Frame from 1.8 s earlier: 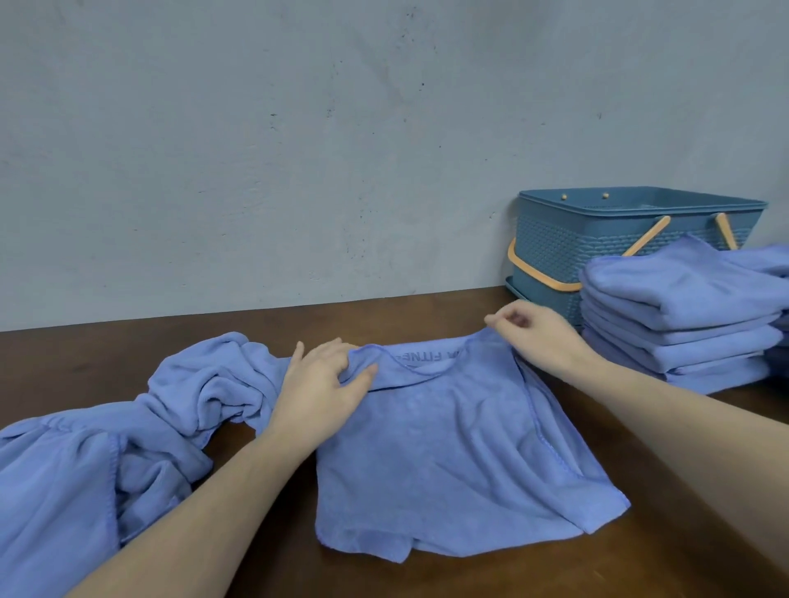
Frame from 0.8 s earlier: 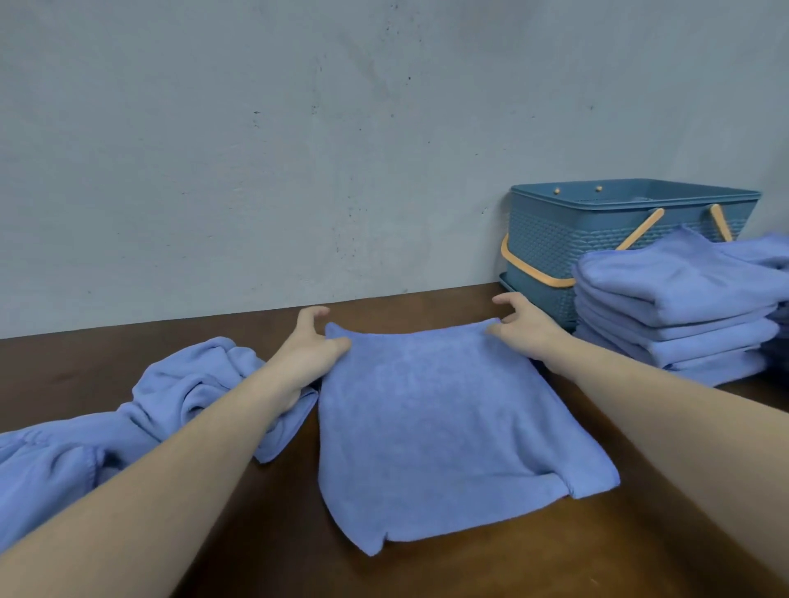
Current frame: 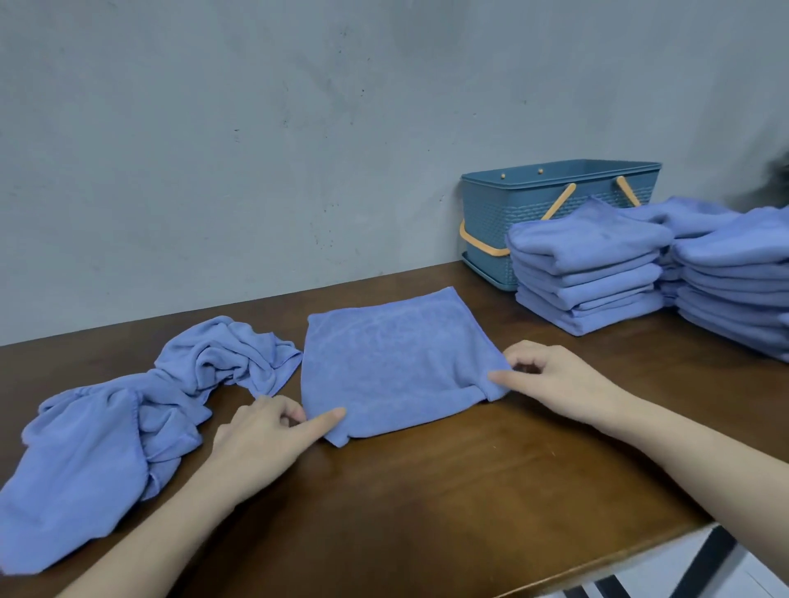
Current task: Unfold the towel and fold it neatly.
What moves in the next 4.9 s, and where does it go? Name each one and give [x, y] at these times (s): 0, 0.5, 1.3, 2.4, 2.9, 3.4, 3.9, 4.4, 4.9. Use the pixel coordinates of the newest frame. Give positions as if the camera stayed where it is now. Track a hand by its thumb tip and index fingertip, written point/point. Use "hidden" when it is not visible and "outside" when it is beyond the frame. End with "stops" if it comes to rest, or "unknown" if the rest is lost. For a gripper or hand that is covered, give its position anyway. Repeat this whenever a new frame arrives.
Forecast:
blue microfiber towel: [394, 361] [415, 358] [413, 365] [417, 369] [406, 408] [409, 424] [420, 427] [431, 436] [422, 413]
left hand: [343, 403]/[306, 435] [380, 420]/[381, 375] [395, 427]/[368, 407] [361, 408]/[336, 376] [284, 497]/[299, 462] [271, 529]/[302, 501] [287, 492]/[292, 509] [282, 400]/[287, 383] [309, 371]/[322, 370]
right hand: [485, 373]/[497, 387] [516, 333]/[504, 349] [519, 340]/[517, 360] [520, 337]/[513, 354] [527, 393]/[584, 409] [559, 491]/[524, 423] [583, 392]/[591, 411] [541, 349]/[538, 361] [501, 340]/[511, 353]

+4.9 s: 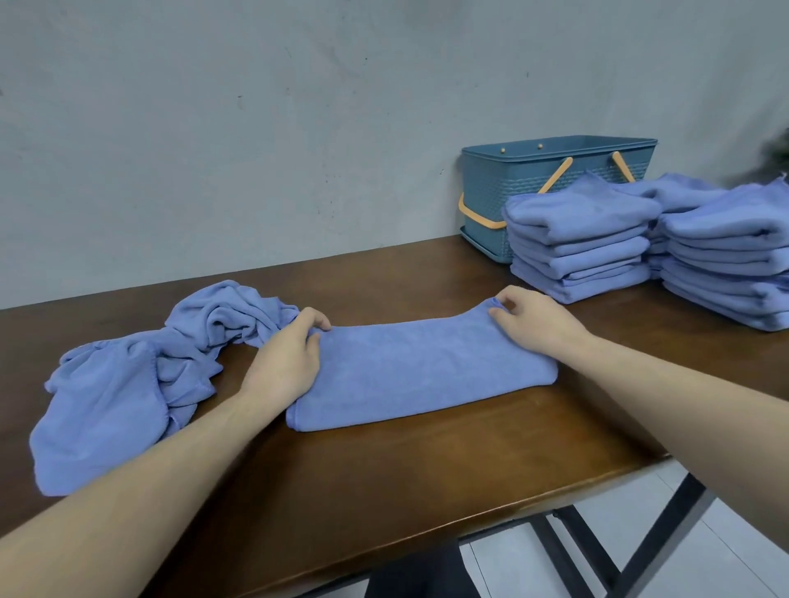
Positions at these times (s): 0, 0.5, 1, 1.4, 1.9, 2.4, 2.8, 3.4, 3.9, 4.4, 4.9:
blue microfiber towel: [419, 370] [413, 371] [419, 368] [414, 363] [412, 362] [403, 363] [398, 366] [361, 369] [352, 385] [352, 375] [348, 377]
left hand: [314, 330]/[327, 330] [315, 355]/[323, 347] [348, 395]/[364, 376] [346, 399]/[362, 380] [350, 450]/[361, 390] [344, 400]/[354, 396] [354, 306]/[374, 331] [306, 345]/[306, 320] [311, 411]/[323, 399] [312, 380]/[322, 367] [274, 362]/[304, 373]
right hand: [494, 305]/[504, 317] [483, 329]/[485, 304] [536, 385]/[500, 332] [537, 410]/[504, 369] [554, 395]/[525, 374] [502, 315]/[500, 328] [390, 360]/[388, 327] [387, 400]/[372, 395] [338, 403]/[304, 381] [352, 417]/[338, 418] [354, 408]/[330, 401]

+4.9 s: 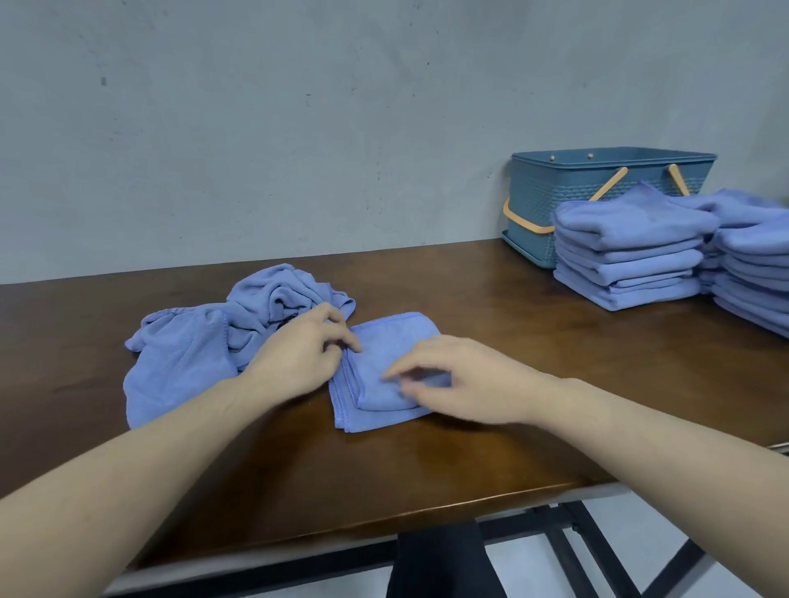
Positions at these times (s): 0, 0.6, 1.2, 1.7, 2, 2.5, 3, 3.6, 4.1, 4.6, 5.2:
blue microfiber towel: [385, 366] [395, 373] [425, 357] [614, 331] [671, 322] stops
blue microfiber towel: [287, 296] [287, 296] [287, 296] [287, 296] [287, 296] [287, 296] [291, 298] [399, 333] [430, 340] [442, 336] [425, 334]
left hand: [331, 340]/[358, 353] [370, 365]/[376, 340] [406, 404]/[427, 378] [648, 377]/[653, 368] [730, 373]/[715, 350] [502, 349]/[497, 332] [324, 313]/[311, 305] [416, 318]/[417, 314] [383, 311]/[380, 306] [409, 290]/[407, 285] [389, 308]/[369, 308]
right hand: [409, 386]/[386, 378] [423, 351]/[425, 349] [503, 372]/[472, 374] [670, 359]/[643, 346] [727, 351]/[699, 338] [559, 348]/[540, 335] [408, 326]/[393, 315] [417, 310]/[417, 284] [468, 284]/[467, 281] [452, 278]/[446, 269] [443, 294]/[445, 293]

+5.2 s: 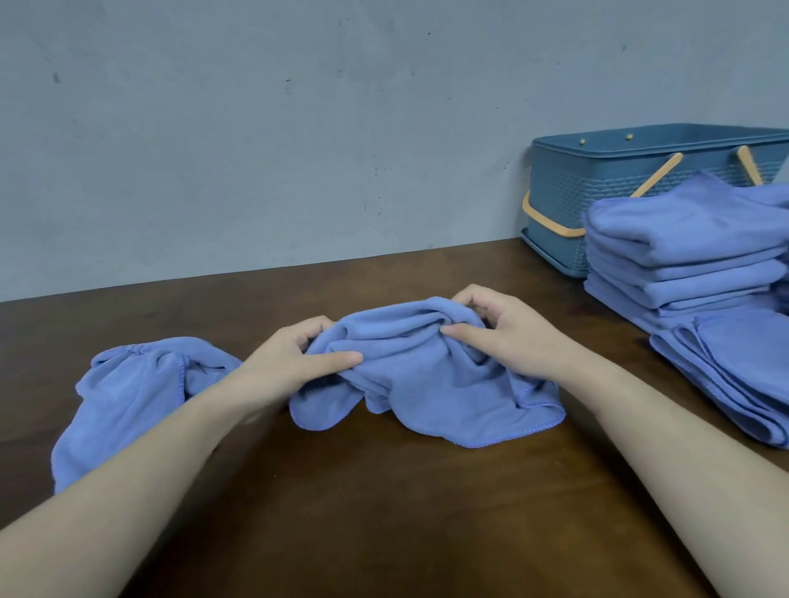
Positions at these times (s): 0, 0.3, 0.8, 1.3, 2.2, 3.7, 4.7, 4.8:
blue microfiber towel: [425, 370] [409, 373] [413, 390] [423, 367] [426, 332] [402, 318] [421, 332] [417, 327]
left hand: [373, 352]/[347, 354] [350, 348]/[341, 330] [373, 372]/[361, 310] [339, 309]/[364, 311] [321, 280]/[335, 275] [428, 367]/[434, 353] [388, 352]/[412, 331] [418, 385]/[433, 356]
right hand: [444, 328]/[447, 326] [444, 348]/[465, 346] [377, 340]/[376, 338] [439, 327]/[449, 315] [433, 260]/[440, 271] [471, 344]/[468, 339] [521, 297]/[512, 284] [506, 340]/[502, 328]

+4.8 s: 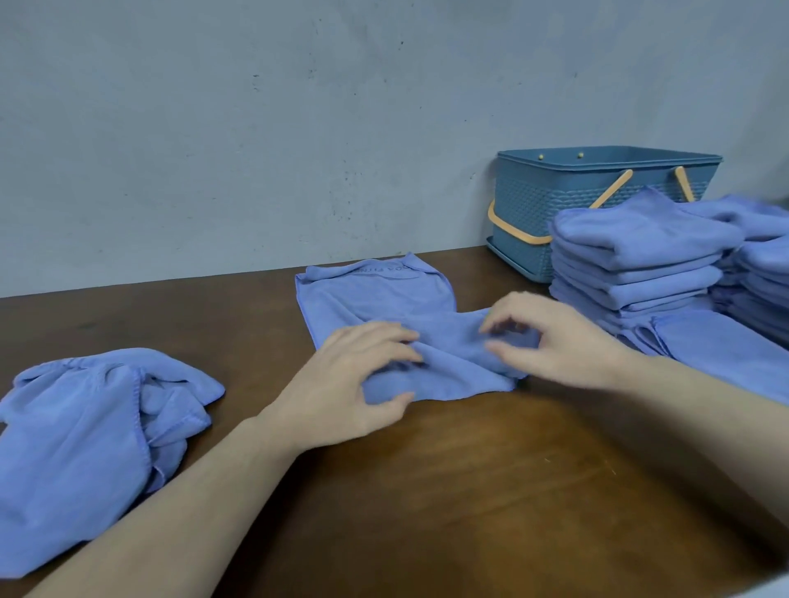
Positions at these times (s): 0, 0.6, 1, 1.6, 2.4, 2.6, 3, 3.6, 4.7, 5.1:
blue microfiber towel: [404, 330] [418, 331] [427, 354] [448, 425] [424, 382] [429, 407] [469, 489] [433, 410] [435, 407] [435, 392]
left hand: [406, 390]/[420, 359] [378, 325]/[387, 323] [410, 366]/[404, 352] [414, 426]/[393, 442] [363, 349]/[368, 352] [354, 364]/[365, 368] [361, 385]/[370, 396] [346, 304]/[346, 293] [323, 299]/[336, 296] [318, 276]/[329, 277]
right hand: [490, 342]/[485, 330] [495, 320]/[492, 335] [522, 384]/[504, 345] [513, 424]/[516, 432] [447, 351]/[454, 321] [468, 369]/[472, 359] [523, 370]/[521, 382] [482, 287]/[462, 291] [488, 311]/[479, 303] [500, 277]/[499, 285]

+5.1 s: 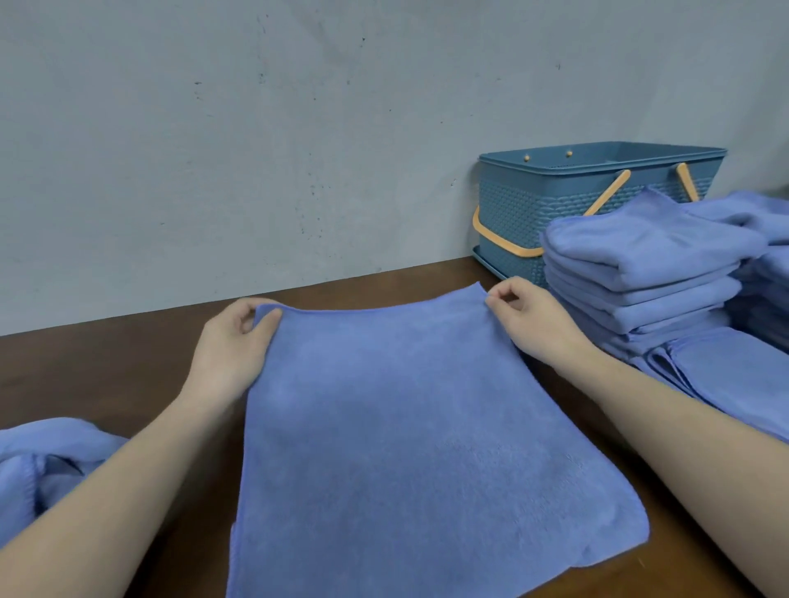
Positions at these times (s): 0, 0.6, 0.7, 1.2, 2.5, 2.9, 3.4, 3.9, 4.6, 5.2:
blue microfiber towel: [419, 444] [409, 449] [410, 453] [392, 433] [418, 450] [415, 452] [423, 453] [424, 467] [433, 547] [427, 539]
left hand: [277, 313]/[289, 312] [287, 349]/[291, 333] [322, 369]/[331, 372] [480, 456]/[478, 449] [296, 561]/[231, 548] [295, 592]/[235, 563] [242, 523]/[213, 539] [230, 495]/[223, 532] outside outside
right hand: [488, 299]/[488, 308] [480, 338]/[489, 315] [490, 347]/[495, 327] [576, 512]/[541, 463] [614, 420]/[587, 407] [612, 512]/[588, 464] [634, 419]/[613, 380] [612, 422]/[592, 369] outside outside

